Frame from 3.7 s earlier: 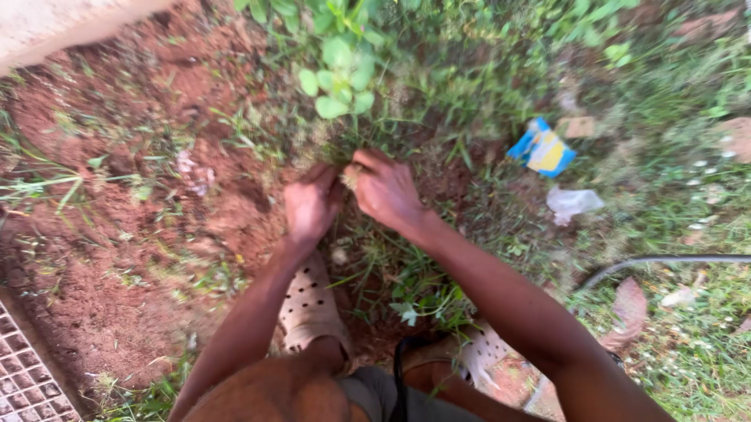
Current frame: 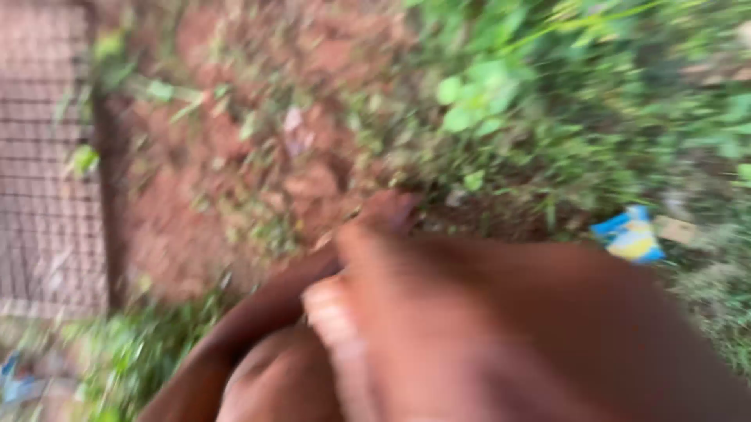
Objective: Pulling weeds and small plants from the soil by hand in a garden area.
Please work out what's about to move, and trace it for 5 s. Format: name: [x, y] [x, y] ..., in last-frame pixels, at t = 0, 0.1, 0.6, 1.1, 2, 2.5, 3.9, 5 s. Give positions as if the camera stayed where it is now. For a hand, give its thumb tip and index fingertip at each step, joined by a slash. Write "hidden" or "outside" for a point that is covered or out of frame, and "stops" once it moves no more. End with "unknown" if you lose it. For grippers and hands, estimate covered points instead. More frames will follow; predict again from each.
clump of thin grass with roots: [413, 178] [387, 188] [401, 177] [426, 180] [494, 262] [494, 293] stops
left hand: [416, 220]/[424, 203] [409, 228]/[418, 210] [407, 214]/[408, 200] [425, 217]/[426, 203] [445, 216]/[444, 215] [451, 210]/[445, 209] [459, 232]/[453, 229] [449, 214]/[457, 201]
right hand: [550, 293]/[531, 228] [640, 294]/[617, 228] unknown

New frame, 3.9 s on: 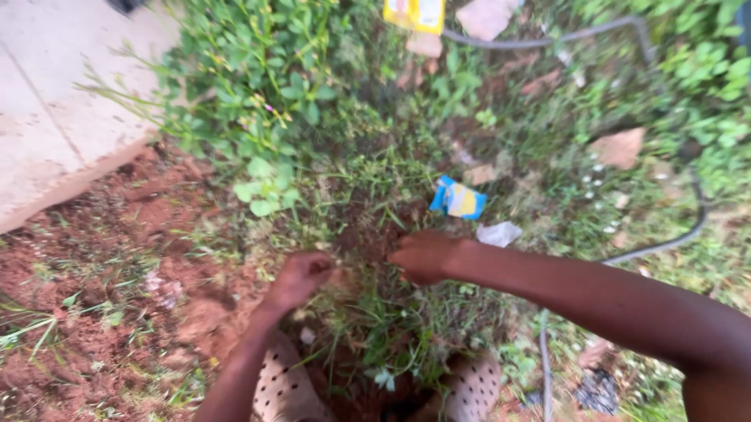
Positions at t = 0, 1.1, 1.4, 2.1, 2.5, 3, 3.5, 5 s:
small round-leaved plant: [265, 188] [265, 188] [265, 188] [265, 188] [265, 188] [265, 188] [249, 185] [268, 203]
left hand: [336, 271]/[333, 271] [318, 263]/[319, 249] [322, 253]/[287, 213] [266, 259]/[272, 254] [278, 252]/[280, 248] [293, 195]/[294, 179] [276, 186]/[274, 181] [285, 227]/[291, 220]
right hand: [406, 278]/[406, 267] [411, 272]/[407, 259] [379, 243]/[372, 226] [338, 243]/[328, 233] [316, 226]/[300, 202] [311, 199]/[302, 190] [347, 203]/[341, 201] [322, 200]/[289, 197]

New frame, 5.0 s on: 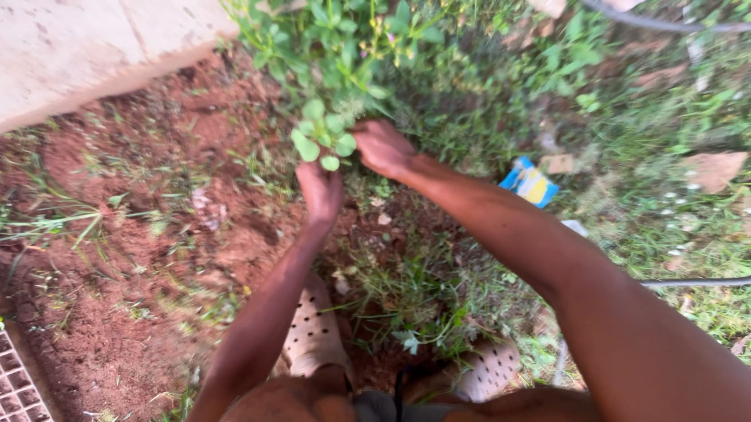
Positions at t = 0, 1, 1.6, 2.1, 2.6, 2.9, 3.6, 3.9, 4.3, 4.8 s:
small round-leaved plant: [322, 135] [396, 99] [386, 285] stops
small green grass tuft: hidden hidden [381, 173] [381, 173] [384, 182] [381, 175] [381, 165] [394, 162] [422, 213] [447, 253]
left hand: [329, 165]/[338, 158] [338, 159]/[334, 132] [321, 163]/[318, 148] [378, 194]/[372, 163] [360, 176]/[373, 170] [356, 177]/[368, 172] [368, 204]/[355, 176] [339, 184]/[351, 176] [339, 190]/[357, 181] [364, 177]/[360, 153]
right hand: [373, 144]/[340, 134] [348, 152]/[335, 156] [433, 292]/[434, 276] [388, 194]/[381, 163] [390, 188]/[383, 174] [400, 177]/[387, 183] [399, 178]/[394, 185] [403, 181]/[402, 186] [424, 232]/[427, 228] [467, 270]/[460, 252]

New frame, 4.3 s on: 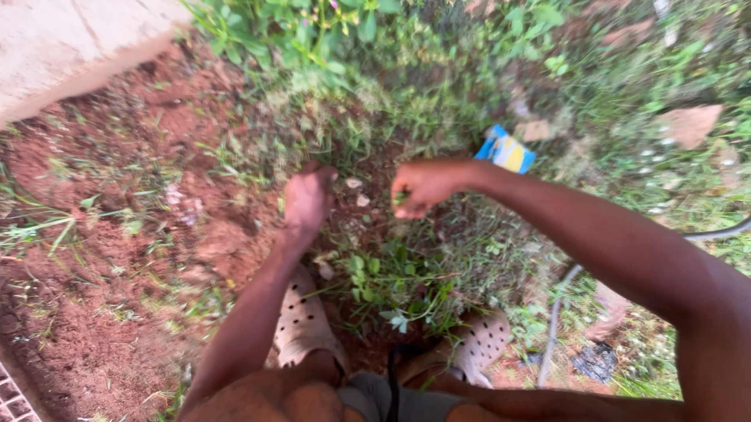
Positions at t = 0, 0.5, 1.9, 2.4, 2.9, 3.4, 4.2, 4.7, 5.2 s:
small green grass tuft: [400, 197] [431, 235] hidden hidden hidden hidden hidden hidden hidden
tuft of long grass blades: hidden [351, 144] [334, 157] [342, 157] [359, 156] [352, 139] [387, 238] hidden hidden
left hand: [318, 182]/[335, 172] [341, 166]/[335, 142] [324, 178]/[333, 171] [325, 179]/[332, 163] [344, 175]/[346, 156] [327, 172]/[318, 128] [314, 170]/[307, 135] [319, 184]/[288, 130] [270, 174]/[267, 147]
right hand: [407, 216]/[410, 213] [455, 251]/[446, 233] [356, 168]/[346, 169] [360, 159]/[354, 168] [359, 167]/[360, 168] [354, 146]/[351, 143] [391, 259]/[380, 246] [343, 170]/[341, 133] [320, 173]/[296, 122]

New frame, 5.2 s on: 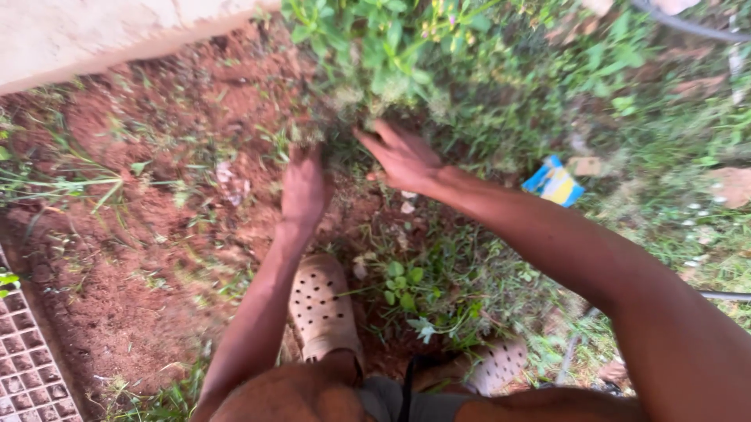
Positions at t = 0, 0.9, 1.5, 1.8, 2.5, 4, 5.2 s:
small dark green weed: [338, 147] [338, 147] [281, 145] [278, 149] [283, 160] [368, 223] hidden
left hand: [318, 172]/[320, 145] [302, 163]/[263, 115] [270, 150]/[273, 134] [270, 145]/[273, 134] [270, 160]/[279, 154] [347, 208]/[350, 197] [353, 200]/[339, 176]
right hand: [368, 179]/[356, 126] [336, 165]/[321, 134] [290, 165]/[289, 122] [289, 164]/[279, 139] [306, 163]/[290, 159] [378, 247]/[376, 241] [389, 192]/[381, 171]

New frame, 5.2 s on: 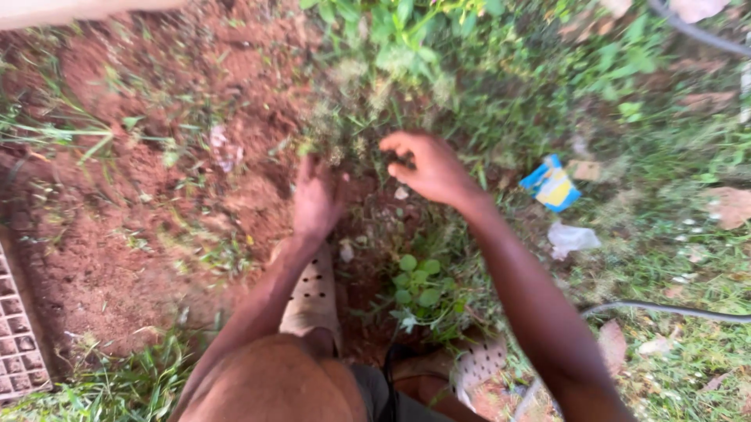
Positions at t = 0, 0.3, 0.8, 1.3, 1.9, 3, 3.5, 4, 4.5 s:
weed tuft with pale seed heads: [346, 123] [346, 123] [361, 118] [367, 119] [377, 127] [392, 121] [394, 114] [395, 121] [370, 138]
left hand: [348, 178]/[336, 152] [348, 160]/[336, 98] [349, 115]/[364, 104] [327, 136]/[331, 116] [366, 138]/[372, 112] [332, 111]/[327, 93] [338, 127]/[336, 113] [342, 138]/[340, 113] [369, 149]/[373, 106]
right hand: [386, 173]/[380, 150] [368, 144]/[373, 94] [375, 129]/[362, 90] [372, 127]/[358, 118] [380, 135]/[370, 116] [372, 121]/[378, 117] [375, 124]/[379, 122] [376, 130]/[374, 124] [371, 141]/[361, 138]

